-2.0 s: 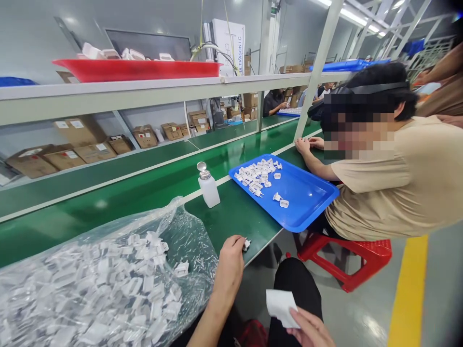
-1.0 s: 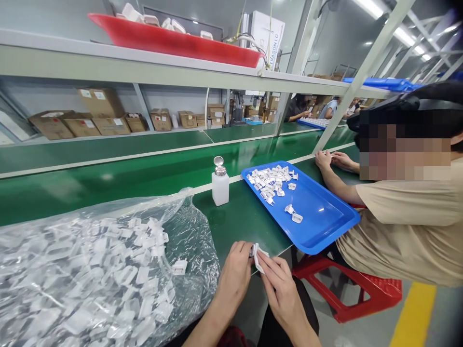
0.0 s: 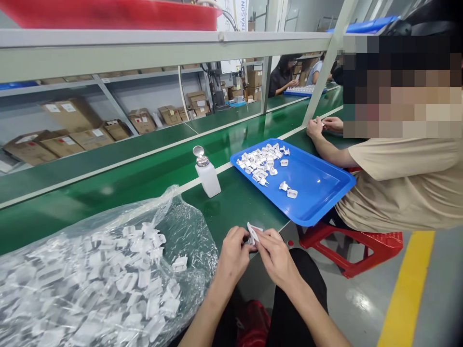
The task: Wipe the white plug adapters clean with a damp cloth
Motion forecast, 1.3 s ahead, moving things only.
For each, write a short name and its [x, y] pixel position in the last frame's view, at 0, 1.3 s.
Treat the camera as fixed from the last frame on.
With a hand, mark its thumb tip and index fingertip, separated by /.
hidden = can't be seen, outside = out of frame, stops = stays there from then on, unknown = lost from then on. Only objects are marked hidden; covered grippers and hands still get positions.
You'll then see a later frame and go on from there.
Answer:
white cloth: [253, 232] [266, 260]
right hand: [257, 241]/[247, 227] [274, 274]/[263, 257]

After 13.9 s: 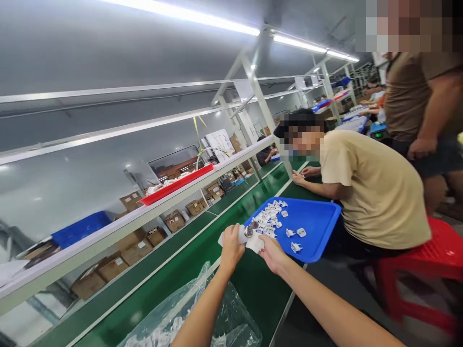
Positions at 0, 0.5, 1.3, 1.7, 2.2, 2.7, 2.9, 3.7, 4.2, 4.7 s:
white cloth: [255, 244] [251, 248] [245, 251] [244, 251] [247, 249] [255, 251] [260, 264] [264, 270] stops
white dispenser bottle with metal cap: [237, 234] [232, 233] [223, 233] [222, 232] [226, 241] [228, 247] [225, 249] [228, 250] stops
left hand: [240, 241]/[240, 226] [230, 241]/[237, 225] [225, 239]/[232, 223] [222, 244]/[230, 223] [228, 246]/[231, 232] [235, 241]/[225, 241] [231, 240]/[221, 243] [231, 268]/[224, 261] [229, 343]/[216, 336] [220, 337]/[199, 326]
right hand: [258, 236]/[255, 235] [254, 239]/[250, 237] [247, 242]/[242, 240] [246, 242]/[242, 239] [249, 240]/[244, 239] [258, 244]/[254, 243] [263, 256]/[261, 257] [262, 265]/[264, 267] stops

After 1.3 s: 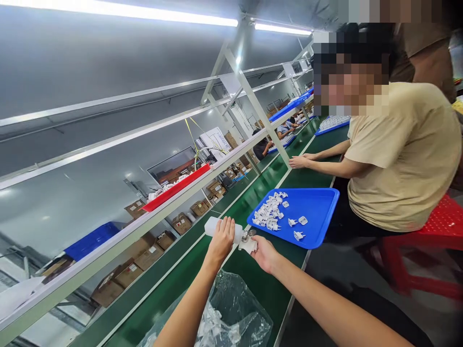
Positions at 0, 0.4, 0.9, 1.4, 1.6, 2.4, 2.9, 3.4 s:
white cloth: [248, 245] [247, 245] [250, 243] [258, 244] [265, 255] [269, 261] stops
white dispenser bottle with metal cap: [226, 230] [224, 230] [229, 238] [232, 243] [230, 245] [233, 246] stops
left hand: [227, 236]/[233, 220] [226, 241]/[232, 220] [232, 243]/[233, 228] [239, 236]/[229, 237] [235, 236]/[226, 240] [237, 262]/[230, 257] [242, 332]/[229, 327] [233, 327]/[212, 320]
right hand: [250, 236]/[245, 235] [249, 236]/[245, 234] [252, 234]/[247, 234] [261, 237]/[257, 237] [267, 248]/[265, 249] [266, 257]/[269, 258] stops

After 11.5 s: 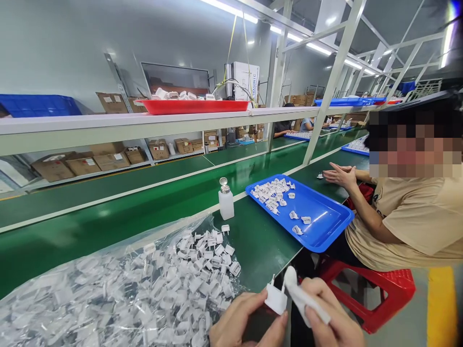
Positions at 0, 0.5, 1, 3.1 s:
white cloth: [302, 297] [299, 298] [289, 296] hidden
white plug adapter: hidden hidden [273, 304] [337, 220]
right hand: [299, 302]/[294, 281] [298, 304]/[278, 298] [305, 300]/[280, 276] unknown

